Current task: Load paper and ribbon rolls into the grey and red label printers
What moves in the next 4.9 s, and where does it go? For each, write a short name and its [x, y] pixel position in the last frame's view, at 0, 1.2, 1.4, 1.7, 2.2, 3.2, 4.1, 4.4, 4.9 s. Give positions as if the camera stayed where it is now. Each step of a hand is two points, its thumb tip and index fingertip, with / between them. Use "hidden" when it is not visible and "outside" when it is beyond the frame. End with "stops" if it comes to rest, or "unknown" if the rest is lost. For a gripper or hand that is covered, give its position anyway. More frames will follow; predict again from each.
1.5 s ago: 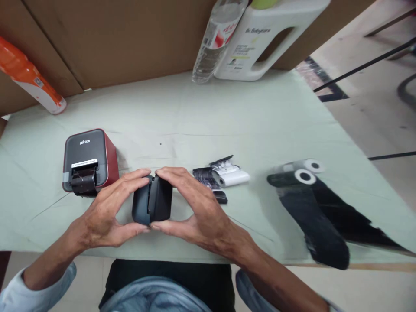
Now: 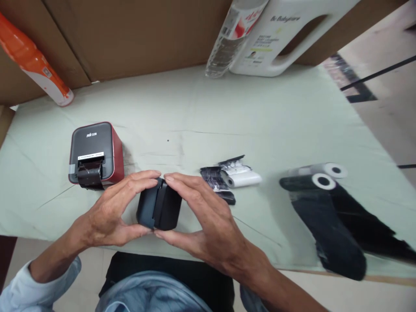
small grey and black label printer: [159, 205] [169, 208] [169, 207] [168, 206] [167, 208] [163, 206] [164, 208] [165, 206] [167, 204]
left hand: [159, 232]/[164, 184] [161, 231]/[175, 192] [161, 229]/[174, 192] [159, 228]/[173, 190] [158, 232]/[167, 192] [154, 227]/[161, 192] [154, 226]/[163, 188] [156, 227]/[165, 186] [160, 228]/[164, 182]
right hand: [155, 221]/[160, 180] [172, 222]/[173, 183] [171, 222]/[173, 183] [169, 220]/[171, 182] [170, 222]/[174, 184] [167, 226]/[171, 181] [171, 232]/[168, 184] [171, 230]/[168, 182] [173, 228]/[170, 180]

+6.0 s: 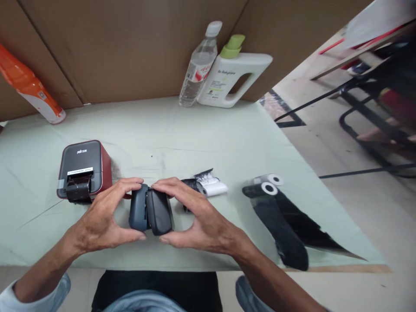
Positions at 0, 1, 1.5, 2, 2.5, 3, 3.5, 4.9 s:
small grey and black label printer: [151, 209] [152, 209] [152, 213] [156, 226] stops
left hand: [146, 237]/[145, 189] [145, 234]/[148, 190] [146, 240]/[148, 189] [146, 249]/[147, 193] [145, 250]/[150, 194] [147, 250]/[150, 192] [146, 252]/[149, 194] [147, 252]/[153, 200]
right hand: [158, 234]/[151, 189] [157, 229]/[152, 186] [159, 236]/[156, 187] [163, 257]/[160, 195] [168, 262]/[163, 197] [168, 259]/[164, 195] [166, 258]/[163, 193] [161, 257]/[165, 196]

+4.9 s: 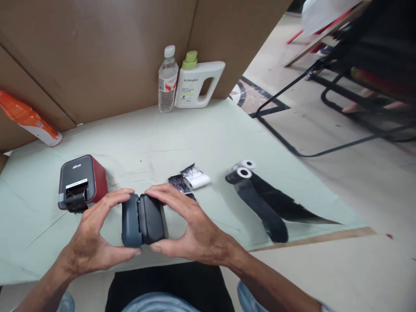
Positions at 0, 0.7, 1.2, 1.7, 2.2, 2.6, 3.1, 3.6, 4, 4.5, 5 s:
left hand: [139, 246]/[134, 198] [138, 249]/[135, 199] [138, 255]/[137, 200] [142, 252]/[128, 195] [144, 252]/[126, 193] [144, 254]/[127, 195] [144, 254]/[129, 196] [141, 250]/[129, 197] [134, 239]/[134, 198] [132, 232]/[140, 199] [135, 230]/[144, 198]
right hand: [148, 246]/[143, 194] [150, 249]/[143, 195] [151, 245]/[145, 193] [148, 244]/[146, 192] [148, 242]/[145, 191] [149, 246]/[143, 193] [149, 245]/[143, 194] [149, 245]/[143, 194] [150, 242]/[143, 195] [153, 239]/[145, 198] [153, 231]/[145, 197]

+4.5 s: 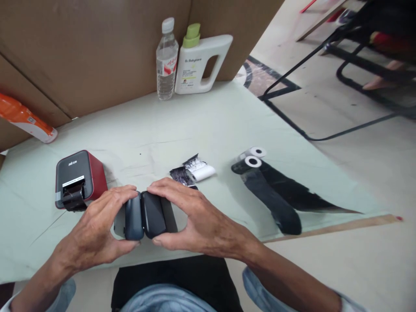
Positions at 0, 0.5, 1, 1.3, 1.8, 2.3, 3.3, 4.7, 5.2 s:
small grey and black label printer: [145, 215] [147, 212] [147, 210] [146, 209] [145, 209] [142, 211] [138, 211] [133, 211] [127, 212]
left hand: [132, 230]/[138, 196] [135, 228]/[143, 195] [138, 228]/[143, 193] [139, 228]/[141, 193] [137, 231]/[141, 195] [137, 231]/[139, 197] [141, 233]/[135, 197] [138, 235]/[134, 198] [131, 229]/[135, 198]
right hand: [154, 237]/[144, 195] [154, 228]/[144, 194] [156, 226]/[144, 192] [154, 225]/[143, 191] [152, 226]/[142, 190] [148, 232]/[143, 189] [142, 239]/[139, 190] [136, 238]/[136, 190] [129, 249]/[131, 190]

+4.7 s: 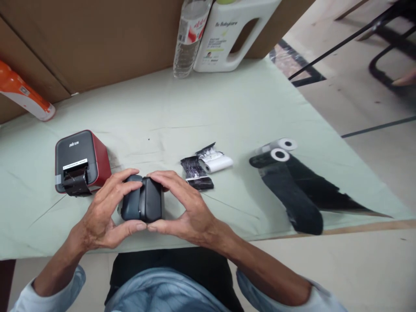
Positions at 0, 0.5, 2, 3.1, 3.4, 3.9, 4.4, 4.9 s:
small grey and black label printer: [142, 200] [134, 200] [152, 178] [151, 180] [151, 180] [152, 180] [155, 173] [156, 163]
left hand: [146, 225]/[144, 185] [137, 217]/[145, 186] [142, 183]/[136, 157] [140, 182]/[138, 163] [144, 181]/[140, 164] [145, 180]/[143, 161] [147, 172]/[145, 152] [149, 162]/[148, 142]
right hand: [144, 228]/[146, 177] [136, 240]/[140, 177] [152, 203]/[163, 166] [151, 201]/[165, 169] [151, 202]/[165, 169] [146, 200]/[165, 168] [154, 196]/[176, 159] [156, 183]/[169, 150]

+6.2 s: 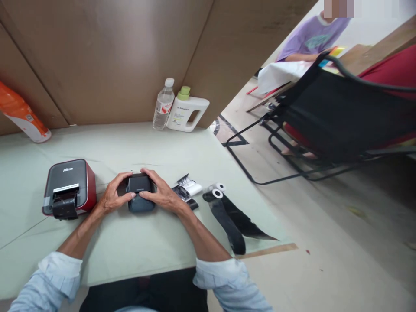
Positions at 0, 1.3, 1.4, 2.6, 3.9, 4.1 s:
left hand: [134, 194]/[133, 175] [133, 192]/[132, 174] [133, 192]/[132, 174] [140, 203]/[128, 172] [140, 206]/[131, 171] [139, 207]/[131, 171]

